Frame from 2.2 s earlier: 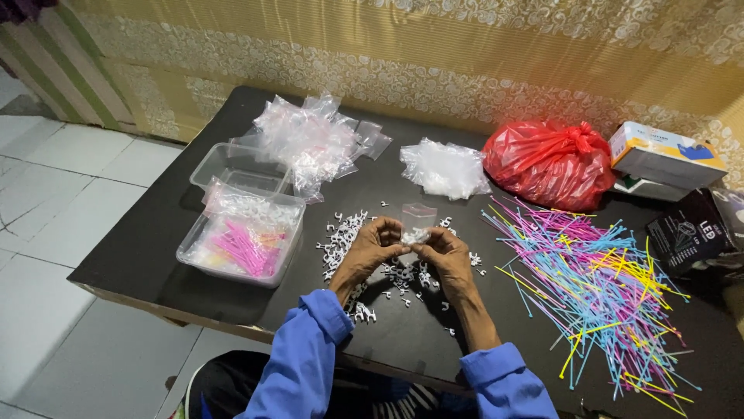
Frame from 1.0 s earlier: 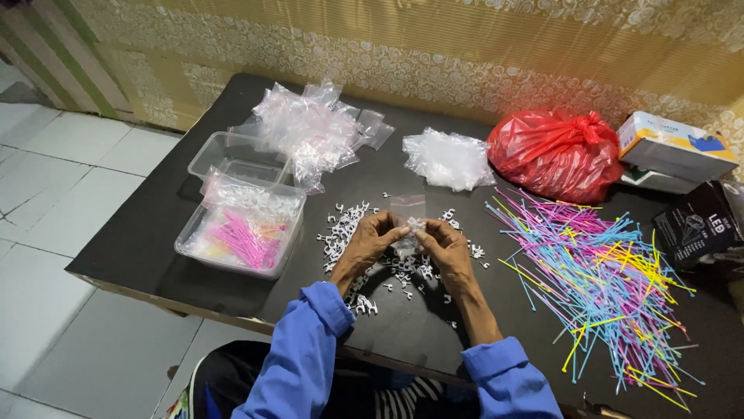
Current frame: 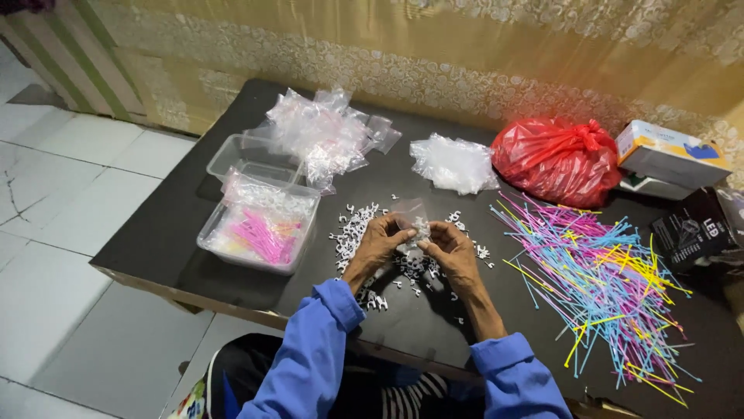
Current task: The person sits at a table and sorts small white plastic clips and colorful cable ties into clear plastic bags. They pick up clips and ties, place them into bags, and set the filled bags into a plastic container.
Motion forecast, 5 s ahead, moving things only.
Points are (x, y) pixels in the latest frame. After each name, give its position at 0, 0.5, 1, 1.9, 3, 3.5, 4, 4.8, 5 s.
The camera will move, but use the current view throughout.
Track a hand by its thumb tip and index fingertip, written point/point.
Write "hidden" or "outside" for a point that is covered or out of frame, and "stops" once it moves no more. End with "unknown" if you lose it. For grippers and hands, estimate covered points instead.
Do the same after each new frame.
small clear bag of white clips: (413, 222) (407, 222) (339, 203) (285, 199) stops
left hand: (416, 231)/(412, 227) (420, 245)/(410, 229) (341, 212)/(335, 210) (290, 219)/(286, 215) (302, 227)/(300, 211) (365, 238)/(368, 234) (385, 238)/(387, 236) (442, 204)/(442, 187) (439, 211)/(442, 182)
right hand: (417, 244)/(425, 224) (418, 241)/(425, 226) (355, 213)/(363, 198) (319, 199)/(320, 190) (326, 221)/(326, 199) (381, 223)/(384, 217) (422, 226)/(423, 225) (468, 197)/(473, 185) (456, 195)/(464, 173)

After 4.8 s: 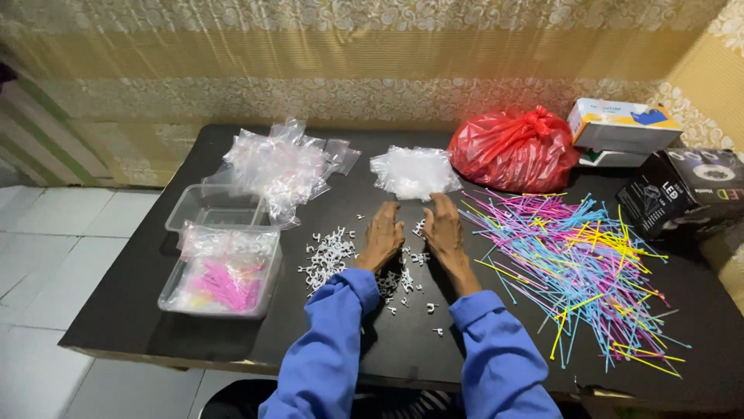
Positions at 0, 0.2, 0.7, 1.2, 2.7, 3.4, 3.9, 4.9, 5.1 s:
small clear zip bag: hidden hidden hidden hidden (411, 195) (412, 213) (432, 232) (456, 242) (460, 242)
left hand: (401, 220)/(399, 203) (403, 226)/(401, 196) (403, 228)/(401, 190) (406, 211)/(403, 192) (405, 208)/(402, 201) (393, 215)/(394, 218) (410, 229)/(410, 234) (440, 262)/(446, 257) (447, 266)/(447, 260)
right hand: (426, 208)/(429, 195) (416, 207)/(419, 184) (419, 209)/(419, 205) (429, 204)/(426, 203) (421, 191)/(429, 175) (430, 216)/(426, 210) (457, 237)/(440, 225) (477, 253)/(470, 239) (481, 259)/(467, 246)

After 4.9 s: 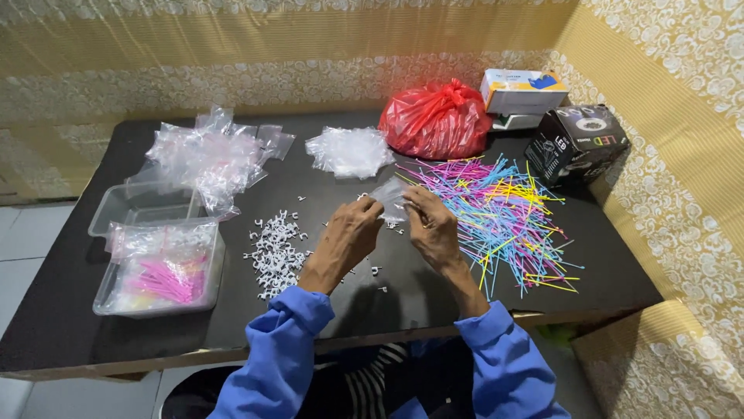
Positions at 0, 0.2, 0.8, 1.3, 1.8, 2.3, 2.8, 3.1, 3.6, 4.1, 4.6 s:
small clear zip bag: (389, 199) (393, 199) (400, 207) (397, 209) (412, 213) (411, 211) (410, 209) (408, 209) (417, 209) (413, 213) (405, 221)
bunch of yellow cable ties: (517, 191) (517, 191) (517, 191) (517, 191) (517, 191) (505, 195) (504, 190) (497, 190) (473, 207) (454, 233) (446, 241)
left hand: (379, 221)/(383, 215) (385, 223)/(385, 218) (394, 228)/(394, 223) (392, 227)/(391, 225) (406, 229)/(401, 228) (409, 230)/(405, 230) (409, 231)/(404, 231) (414, 229)/(410, 229) (424, 231)/(421, 227) (411, 227)/(407, 228) (396, 232)/(391, 233)
right hand: (408, 206)/(401, 194) (412, 211)/(398, 201) (415, 217)/(414, 198) (414, 224)/(409, 210) (439, 215)/(436, 211) (508, 210)/(503, 192) (503, 206)/(505, 196) (490, 198)/(502, 190) (472, 215)/(477, 213) (470, 240)/(468, 232) (469, 245)/(463, 239)

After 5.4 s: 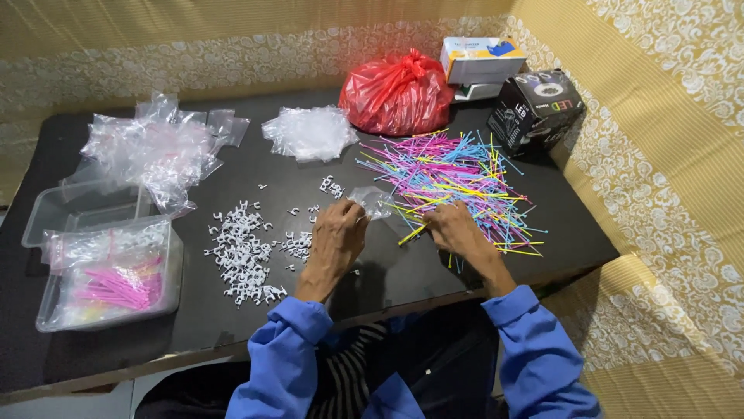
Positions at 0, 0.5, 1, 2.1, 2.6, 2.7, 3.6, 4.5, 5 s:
yellow cable tie: hidden hidden (448, 191) (434, 185) (423, 175) (401, 176) (368, 202) stops
right hand: (429, 227)/(425, 223) (440, 214)/(434, 202) (451, 202)/(447, 199) (436, 205)/(435, 197) (404, 188)/(409, 178) (386, 188)/(391, 178) (434, 213)/(431, 214) (439, 217)/(435, 214) (428, 220)/(426, 217)

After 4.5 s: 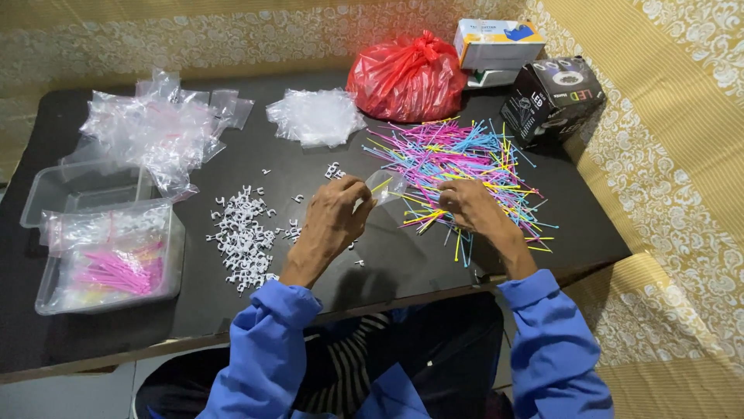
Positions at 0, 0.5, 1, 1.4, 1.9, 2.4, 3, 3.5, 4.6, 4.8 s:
yellow cable tie: hidden (429, 207) (444, 187) (433, 183) (379, 187) (375, 188) hidden hidden hidden hidden
yellow cable tie: hidden hidden hidden hidden hidden (418, 206) (438, 185) (378, 183) (384, 190) hidden
right hand: (448, 207)/(443, 204) (435, 210)/(434, 206) (440, 196)/(439, 186) (440, 193)/(438, 185) (384, 181)/(381, 178) (433, 217)/(430, 210) (435, 189)/(437, 183) (382, 186)/(384, 173) (445, 199)/(441, 195) (418, 198)/(413, 196)

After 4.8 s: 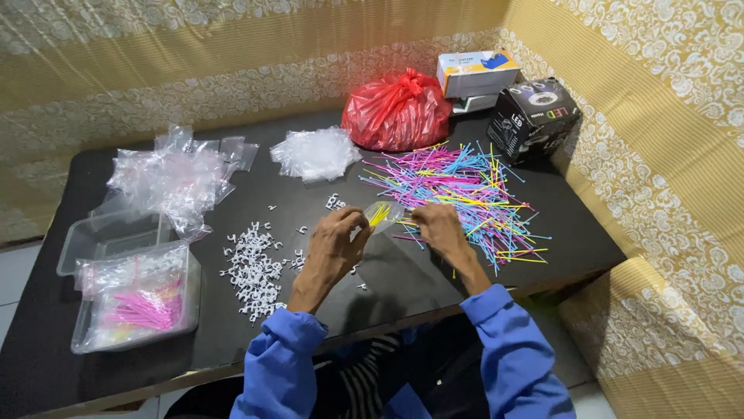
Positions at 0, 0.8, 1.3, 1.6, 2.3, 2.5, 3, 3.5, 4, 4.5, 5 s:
yellow cable tie: (412, 221) (422, 199) (430, 197) (410, 200) (378, 215) hidden hidden hidden hidden hidden hidden
yellow cable tie: hidden hidden hidden hidden hidden hidden (473, 201) (463, 200) (463, 202) (437, 197) (386, 219)
right hand: (416, 220)/(411, 219) (417, 205)/(419, 199) (428, 196)/(428, 192) (401, 201)/(403, 199) (442, 195)/(438, 194) (490, 213)/(486, 203) (490, 200)/(490, 200) (475, 204)/(472, 200) (471, 197)/(470, 192) (431, 201)/(432, 196) (393, 215)/(388, 210)

